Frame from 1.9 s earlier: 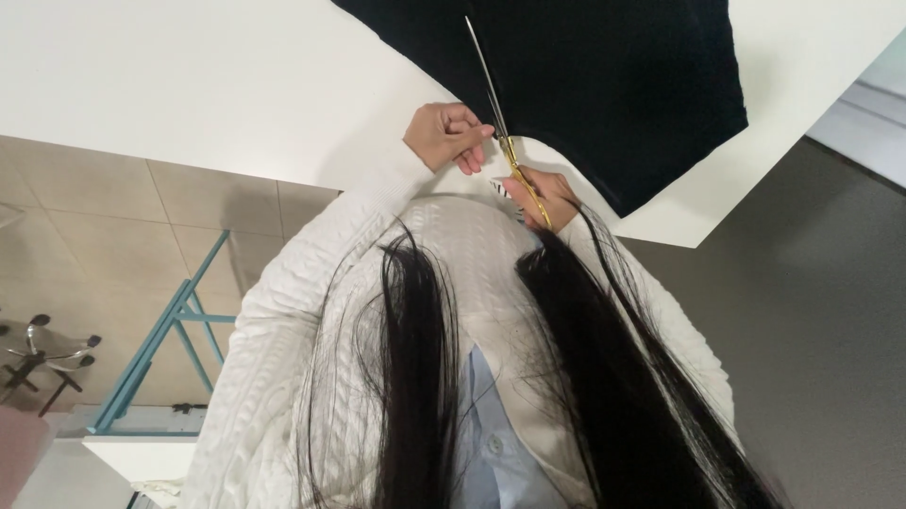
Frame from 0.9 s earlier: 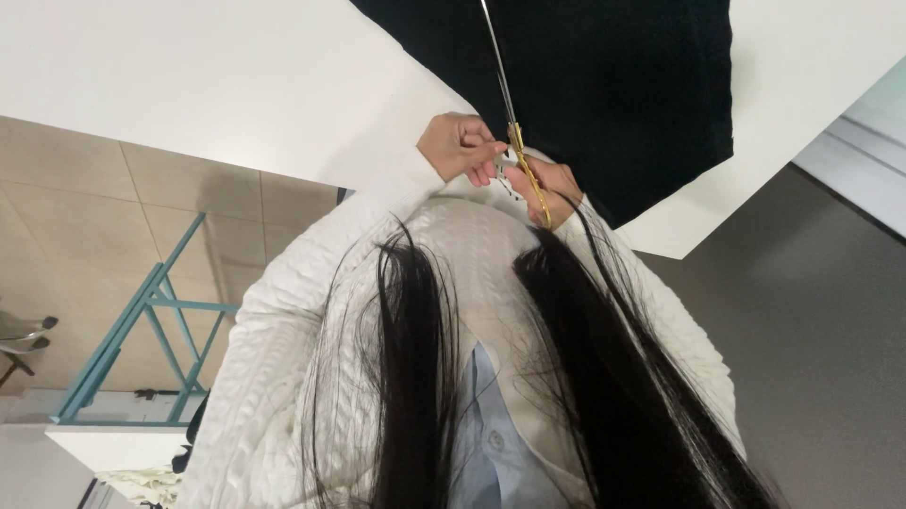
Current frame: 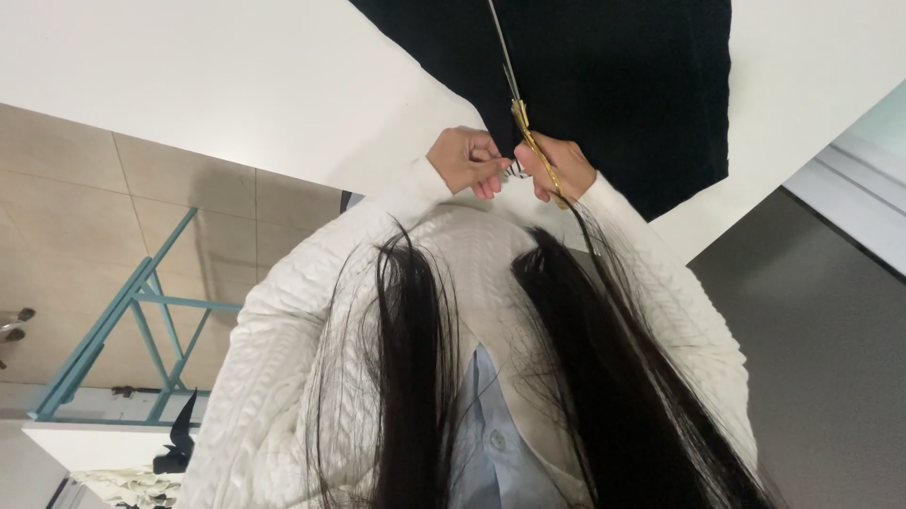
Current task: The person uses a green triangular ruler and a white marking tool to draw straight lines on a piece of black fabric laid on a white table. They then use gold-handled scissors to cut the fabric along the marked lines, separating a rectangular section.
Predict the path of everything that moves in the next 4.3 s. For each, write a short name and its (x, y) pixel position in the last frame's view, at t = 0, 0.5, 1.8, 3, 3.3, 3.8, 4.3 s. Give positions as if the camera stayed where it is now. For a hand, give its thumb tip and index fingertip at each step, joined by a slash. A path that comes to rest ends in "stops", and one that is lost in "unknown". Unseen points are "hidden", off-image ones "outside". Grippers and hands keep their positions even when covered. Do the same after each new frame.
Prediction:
gold-handled scissors: (518, 110) (517, 113) (518, 81) (513, 47) (509, 18) (511, 0) outside
large black fabric piece: (602, 78) outside stops
left hand: (507, 162)/(499, 172) (483, 112)/(466, 102) (484, 97)/(432, 21) (487, 98)/(436, 14) (488, 100)/(439, 14) (490, 104)/(443, 16) (492, 106)/(447, 18)
right hand: (516, 150)/(526, 166) (508, 154)/(523, 173) (516, 127)/(531, 149) (508, 93)/(535, 119) (506, 72)/(536, 97) (510, 52)/(544, 81) (512, 34)/(550, 58)

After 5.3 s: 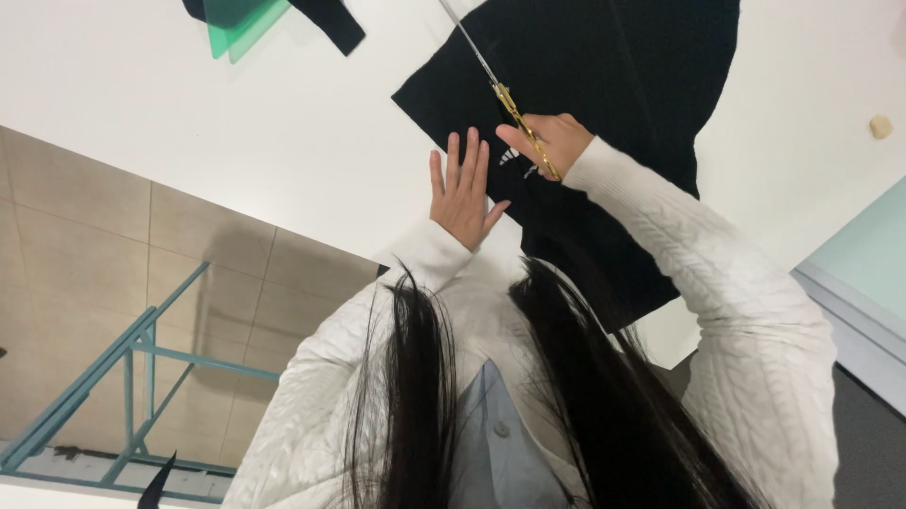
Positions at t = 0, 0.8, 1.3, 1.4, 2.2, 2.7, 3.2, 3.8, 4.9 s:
gold-handled scissors: (501, 93) (598, 172) (626, 244) (620, 244) (670, 240) (700, 238) (554, 270) (524, 289) (538, 260)
large black fabric piece: (609, 110) (609, 110) (575, 189) (578, 189) (557, 155) (550, 184) (526, 205) (506, 193) (506, 193)
black fabric offcut: (450, 96) (352, 94) (315, 79) (315, 79) (315, 79) (315, 79) hidden hidden hidden
left hand: (511, 205)/(480, 142) (341, 132)/(333, 110) (496, 113)/(519, 83) (496, 125)/(514, 91) (463, 183)/(479, 153) (445, 190)/(462, 154) (454, 194)/(475, 165) (495, 236)/(519, 217) (513, 254)/(510, 225)
right hand: (499, 132)/(531, 155) (570, 205)/(569, 212) (600, 262)/(621, 258) (592, 262)/(622, 253) (623, 68)/(635, 73) (670, 237)/(663, 239) (542, 291)/(535, 292) (511, 307)/(511, 309) (523, 277)/(521, 289)

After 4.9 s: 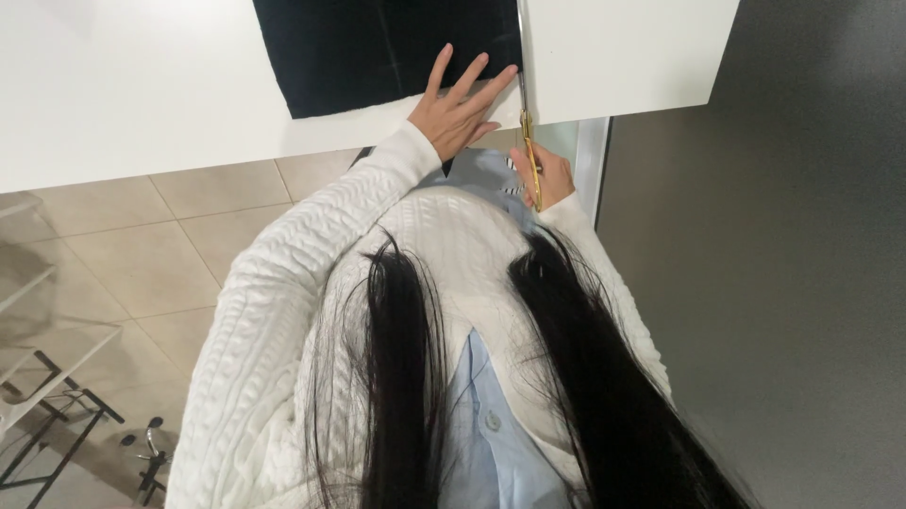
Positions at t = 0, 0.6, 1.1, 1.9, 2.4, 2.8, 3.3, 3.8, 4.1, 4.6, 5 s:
gold-handled scissors: (525, 122) (523, 100) (523, 94) (524, 82) (522, 77) (521, 80) (527, 74) (559, 64) (583, 90) (529, 122) (503, 190)
large black fabric piece: (389, 48) (389, 48) (389, 48) (389, 48) (389, 48) (389, 48) (389, 48) (389, 48) (389, 48) (398, 24) (412, 55)
thin black fabric sliver: hidden hidden hidden (533, 30) (533, 30) (533, 30) (533, 30) (533, 30) outside (591, 57) (591, 57)
left hand: (496, 125)/(482, 90) (497, 124)/(484, 94) (497, 119)/(485, 85) (497, 120)/(495, 82) (502, 117)/(482, 91) (496, 110)/(509, 68) (497, 116)/(494, 85) (490, 108)/(501, 62) (541, 85)/(549, 13) (454, 80)/(437, 14) (385, 109)/(369, 60)
right hand: (512, 149)/(516, 163) (517, 128)/(517, 152) (519, 122)/(515, 149) (515, 112)/(515, 135) (512, 107)/(509, 125) (518, 102)/(509, 129) (516, 98)/(514, 119) (552, 88)/(522, 110) (573, 120)/(548, 127) (521, 154)/(513, 167) (497, 225)/(502, 231)

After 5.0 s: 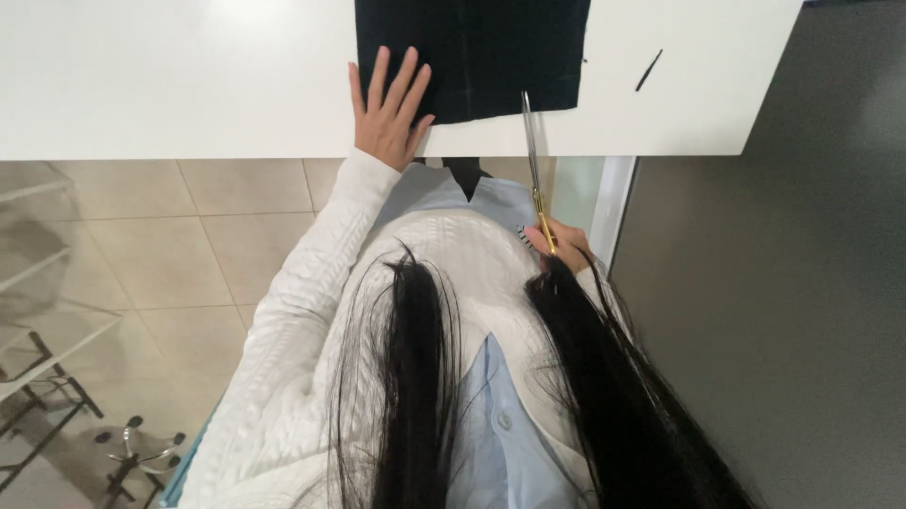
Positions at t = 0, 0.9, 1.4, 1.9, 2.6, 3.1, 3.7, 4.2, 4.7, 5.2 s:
gold-handled scissors: (538, 198) (468, 193) (460, 160) (459, 161) (457, 162) (456, 151) (457, 141) (460, 130) (459, 125) (457, 112)
left hand: (430, 114)/(422, 66) (413, 125)/(448, 110) (414, 130)/(437, 113) (416, 134)/(441, 119) (415, 134)/(439, 118) (411, 134)/(440, 117) (414, 137)/(440, 121) (416, 144)/(444, 126) stops
right hand: (530, 232)/(533, 239) (461, 223)/(463, 236) (447, 191)/(455, 206) (445, 191)/(454, 209) (443, 188)/(455, 211) (445, 179)/(451, 198) (443, 167)/(455, 195) (446, 155)/(451, 183) (447, 145)/(451, 177) (443, 130)/(443, 162)

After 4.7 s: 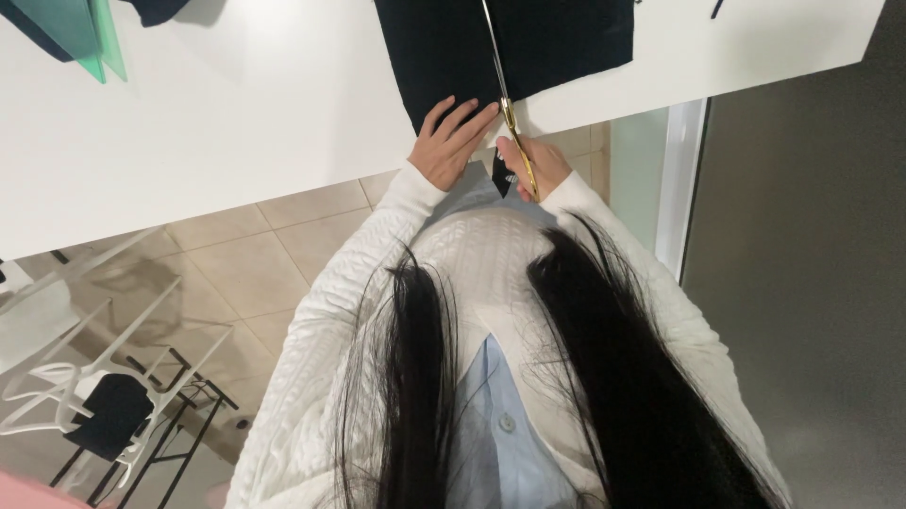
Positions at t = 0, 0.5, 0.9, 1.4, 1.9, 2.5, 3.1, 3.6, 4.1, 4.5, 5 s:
gold-handled scissors: (507, 110) (503, 98) (504, 80) (493, 72) (489, 62) (485, 56) (480, 40) (474, 21) (473, 11) outside outside
left hand: (466, 140)/(490, 114) (462, 143)/(491, 119) (463, 137)/(490, 115) (448, 62)/outside stops
right hand: (499, 136)/(508, 165) (493, 122)/(497, 152) (494, 106)/(502, 137) (490, 106)/(501, 139) (484, 96)/(495, 128) (478, 89)/(496, 125) (469, 71)/(490, 111) (463, 49)/(483, 93) (463, 42)/(482, 87) (455, 20)/(470, 69) (451, 9)/(470, 57)

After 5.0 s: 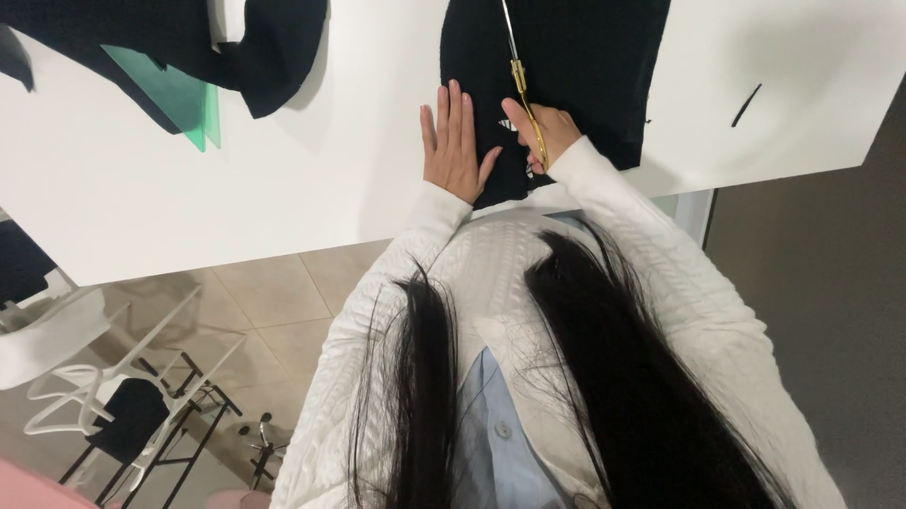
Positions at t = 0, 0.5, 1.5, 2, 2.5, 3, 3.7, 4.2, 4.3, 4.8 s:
gold-handled scissors: (518, 73) (516, 65) (585, 113) (650, 90) (585, 132) (558, 149) (540, 78) (537, 67) (539, 69) (540, 48)
large black fabric piece: (552, 85) (552, 85) (552, 85) (574, 92) (600, 97) (585, 92) (590, 79) (594, 76) (596, 75) (609, 66)
left hand: (498, 147)/(460, 94) (498, 148)/(462, 94) (501, 143)/(466, 91) (519, 108)/(499, 52) (512, 92)/(505, 39) (493, 66)/(492, 40) (505, 85)/(505, 59) (509, 83)/(507, 65) (508, 82)/(507, 68) (511, 87)/(511, 72)
right hand: (505, 103)/(518, 139) (505, 94)/(516, 129) (592, 137)/(595, 172) (626, 129)/(646, 103) (583, 167)/(578, 157) (556, 176)/(554, 190) (534, 111)/(536, 138) (529, 96)/(541, 129) (529, 97)/(539, 130) (532, 77)/(545, 116)

